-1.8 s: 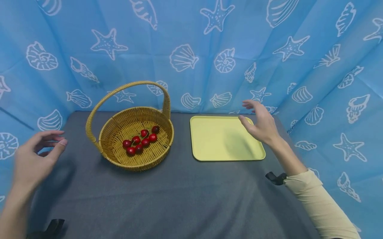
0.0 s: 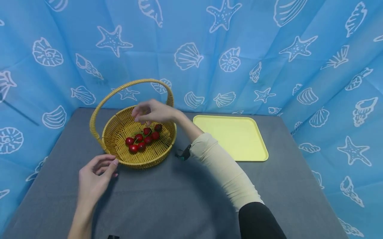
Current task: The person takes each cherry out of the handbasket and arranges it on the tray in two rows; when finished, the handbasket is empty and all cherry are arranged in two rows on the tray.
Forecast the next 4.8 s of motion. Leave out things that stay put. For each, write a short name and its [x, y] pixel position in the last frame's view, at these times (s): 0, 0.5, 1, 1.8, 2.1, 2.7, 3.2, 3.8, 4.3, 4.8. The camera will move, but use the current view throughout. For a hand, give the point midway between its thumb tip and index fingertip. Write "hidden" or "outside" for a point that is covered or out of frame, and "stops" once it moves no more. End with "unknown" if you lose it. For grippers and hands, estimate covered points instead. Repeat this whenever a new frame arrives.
red cherry: [129, 141] [129, 141] [129, 141] [130, 143] [132, 145] [130, 138] [134, 126] [162, 117] [191, 110] [202, 112]
right hand: [138, 119] [129, 128] [131, 135] [131, 142] [134, 145] [134, 138] [137, 126] [165, 118] [193, 110] [205, 113]

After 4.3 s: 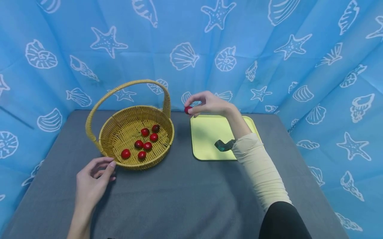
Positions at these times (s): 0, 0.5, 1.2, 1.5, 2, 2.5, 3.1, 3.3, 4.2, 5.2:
red cherry: [189, 110] [200, 112] [200, 121] stops
right hand: [190, 110] [202, 113] [203, 123] [202, 124] [202, 123] [204, 122] [205, 121] [205, 120] [184, 117] [136, 126]

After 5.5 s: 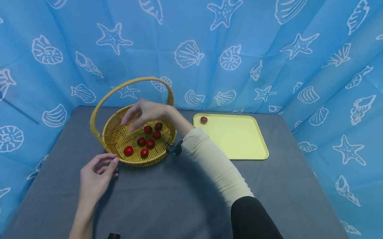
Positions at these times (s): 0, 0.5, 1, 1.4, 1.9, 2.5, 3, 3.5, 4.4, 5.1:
red cherry: [128, 151] [128, 151] [128, 151] [128, 151] [128, 152] [125, 154] [125, 147] [139, 130] [196, 116] [219, 117]
right hand: [130, 127] [125, 133] [126, 140] [126, 142] [130, 150] [128, 154] [128, 146] [142, 130] [197, 119] [220, 118]

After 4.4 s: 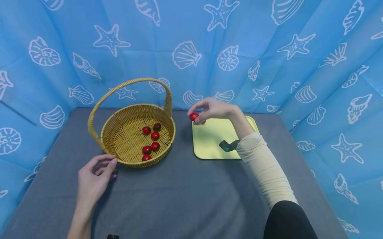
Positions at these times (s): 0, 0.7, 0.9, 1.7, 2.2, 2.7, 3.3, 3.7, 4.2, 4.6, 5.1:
red cherry: [194, 117] [217, 117] [221, 119] [221, 119] [218, 121] stops
right hand: [196, 119] [218, 118] [224, 122] [222, 120] [219, 123] [218, 123] [219, 123] [222, 120] [217, 115] [202, 117] [181, 118]

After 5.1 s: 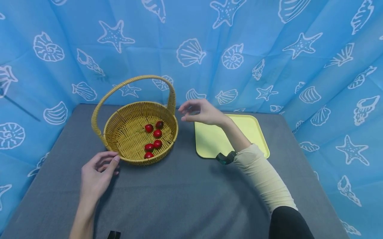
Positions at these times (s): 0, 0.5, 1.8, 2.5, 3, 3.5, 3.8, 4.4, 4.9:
red cherry: [149, 129] [149, 129] [149, 129] [149, 130] [149, 131] [147, 126] [148, 123] [164, 116] [195, 113]
right hand: [185, 116] [160, 115] [149, 123] [151, 129] [152, 131] [149, 128] [150, 122] [167, 118] [198, 114]

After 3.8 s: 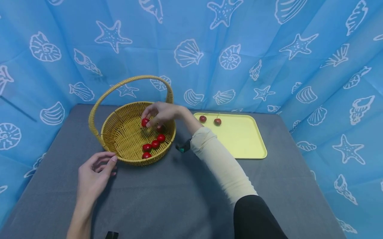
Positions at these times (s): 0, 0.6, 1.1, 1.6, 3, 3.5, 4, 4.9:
red cherry: [145, 123] [161, 116] [192, 113] [218, 114] [230, 122] stops
right hand: [148, 123] [165, 118] [196, 114] [221, 117] [234, 123] [237, 120] [228, 117] [186, 122]

